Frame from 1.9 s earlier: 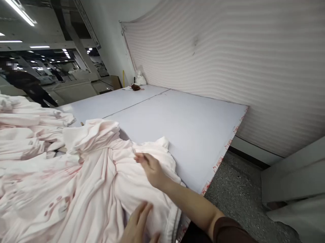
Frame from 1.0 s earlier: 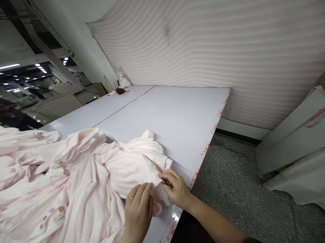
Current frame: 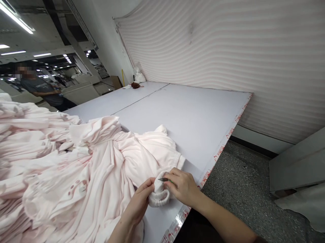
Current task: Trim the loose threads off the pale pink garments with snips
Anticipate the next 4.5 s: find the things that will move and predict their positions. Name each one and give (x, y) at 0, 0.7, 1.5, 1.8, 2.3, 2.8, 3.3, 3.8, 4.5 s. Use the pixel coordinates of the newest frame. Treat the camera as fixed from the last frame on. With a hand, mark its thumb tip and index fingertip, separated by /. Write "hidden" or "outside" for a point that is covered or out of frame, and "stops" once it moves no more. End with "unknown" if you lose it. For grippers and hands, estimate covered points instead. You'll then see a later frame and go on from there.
green thread snips: (167, 180) (175, 185) (172, 191) (169, 192) (173, 189) (188, 162) (182, 169) (175, 176) (181, 175)
pale pink garment: (155, 186) (156, 187) (158, 187) (159, 186) (160, 185) (158, 193) hidden hidden hidden
pale pink garment: hidden hidden hidden hidden (174, 159) (172, 166) (170, 165) (166, 170) (167, 170)
left hand: (158, 184)/(162, 182) (148, 189)/(147, 185) (158, 194)/(155, 188) (162, 197)/(160, 191) (160, 195)/(156, 187) (163, 208)/(165, 193) (166, 177)/(172, 173) (166, 172)/(169, 171) (165, 180)/(165, 173)
right hand: (166, 181)/(162, 179) (166, 186)/(170, 185) (167, 194)/(163, 185) (165, 195)/(161, 188) (169, 193)/(165, 187) (184, 162)/(184, 162) (182, 171)/(178, 166) (173, 178)/(170, 172) (172, 175)/(172, 179)

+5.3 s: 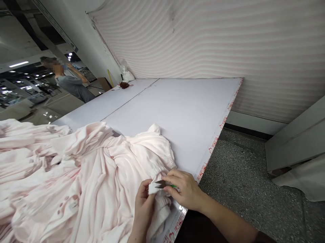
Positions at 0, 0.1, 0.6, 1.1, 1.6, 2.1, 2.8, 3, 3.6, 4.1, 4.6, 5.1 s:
green thread snips: (165, 184) (164, 184) (164, 185) (166, 181) (175, 148) (172, 164) (159, 163) (156, 164) (156, 165) (162, 169) (153, 173) (151, 174)
pale pink garment: hidden hidden hidden hidden (161, 156) (158, 153) (148, 163) (148, 165) (148, 166) (147, 166) (143, 166) (144, 166)
left hand: (156, 187)/(153, 182) (156, 188)/(154, 181) (158, 188)/(155, 181) (153, 185)/(152, 180) (156, 198)/(152, 199) (154, 163)/(158, 153) (146, 162)/(153, 161) (144, 160)/(152, 160) (147, 160)/(153, 163) (142, 174)/(142, 168) (144, 177)/(142, 171) (145, 177)/(143, 172)
right hand: (164, 186)/(160, 178) (163, 186)/(159, 179) (163, 186)/(160, 179) (164, 183)/(160, 176) (170, 148)/(173, 149) (168, 165)/(167, 165) (158, 165)/(156, 160) (156, 166)/(154, 161) (155, 166)/(153, 163) (168, 168)/(161, 166) (150, 176)/(146, 170) (148, 175)/(144, 170)

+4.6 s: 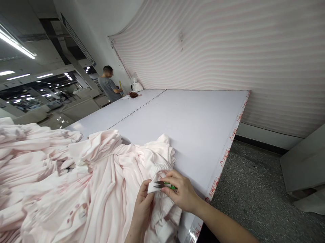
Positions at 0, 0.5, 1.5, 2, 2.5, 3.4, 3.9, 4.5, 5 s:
green thread snips: (165, 185) (163, 186) (168, 182) (167, 184) (180, 159) (164, 164) (161, 172) (166, 167) (159, 176)
pale pink garment: (155, 177) (155, 176) (157, 178) (156, 180) (146, 195) hidden hidden hidden hidden
pale pink garment: hidden hidden hidden hidden (163, 163) (156, 165) (151, 172) (153, 171) (147, 172)
left hand: (156, 188)/(153, 182) (157, 189)/(154, 183) (151, 186)/(153, 177) (151, 187)/(153, 179) (142, 203)/(142, 197) unknown
right hand: (162, 188)/(158, 181) (160, 187)/(156, 181) (166, 184)/(162, 179) (164, 185)/(161, 181) (175, 160)/(176, 159) (167, 167)/(162, 163) (160, 175)/(157, 170) (162, 170)/(160, 163) (155, 182)/(153, 175)

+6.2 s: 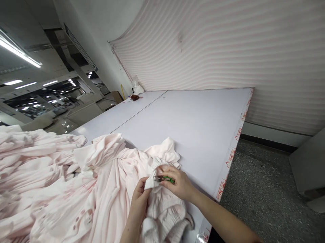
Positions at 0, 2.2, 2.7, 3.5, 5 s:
green thread snips: (165, 179) (173, 145) (178, 145) (181, 157) (181, 163)
pale pink garment: hidden (158, 157) (163, 156) (164, 163) (166, 176)
left hand: (154, 184)/(152, 180) (160, 175)/(155, 168) (158, 177)/(158, 170) (159, 168)/(152, 166) (164, 173)/(169, 169)
right hand: (160, 180)/(157, 176) (172, 146)/(169, 146) (175, 143)/(173, 145) (178, 157)/(172, 153) (183, 165)/(178, 162)

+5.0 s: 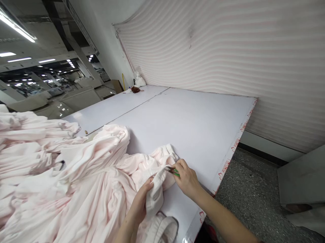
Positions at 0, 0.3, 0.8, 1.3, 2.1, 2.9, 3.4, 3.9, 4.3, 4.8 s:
green thread snips: (174, 171) (164, 183) (169, 175) (168, 181) (166, 181) (172, 179) (174, 144) (174, 155) (168, 159) (165, 161)
pale pink garment: (166, 154) (166, 154) (166, 154) (166, 154) (166, 154) (166, 154) (166, 159) (163, 158) (161, 164) (161, 166)
left hand: (154, 182)/(161, 176) (152, 179)/(159, 176) (153, 179)/(161, 179) (151, 182)/(152, 178) (155, 186)/(157, 180) (150, 190)/(154, 183) unknown
right hand: (175, 174)/(171, 170) (165, 186)/(161, 181) (167, 177)/(164, 169) (165, 186)/(162, 179) (162, 184)/(158, 179) (167, 180)/(163, 177) (170, 143)/(172, 145) (169, 156)/(168, 154) (166, 163)/(163, 156) (166, 161)/(164, 159)

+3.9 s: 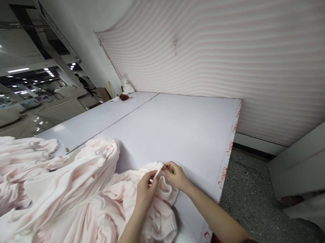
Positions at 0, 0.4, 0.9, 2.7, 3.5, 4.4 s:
green thread snips: (170, 169) (164, 176) (161, 178) (162, 187) (160, 192) (163, 182)
pale pink garment: (158, 174) (157, 183) (156, 186) (147, 190) (148, 193) (151, 179)
left hand: (160, 175)/(159, 173) (154, 180)/(156, 177) (154, 180)/(154, 179) (144, 193)/(142, 189) (150, 199)/(148, 192) (163, 191)/(159, 177)
right hand: (164, 171)/(163, 169) (162, 181)/(158, 173) (162, 179)/(159, 176) (159, 190)/(157, 184) (156, 195)/(151, 189) (164, 184)/(162, 177)

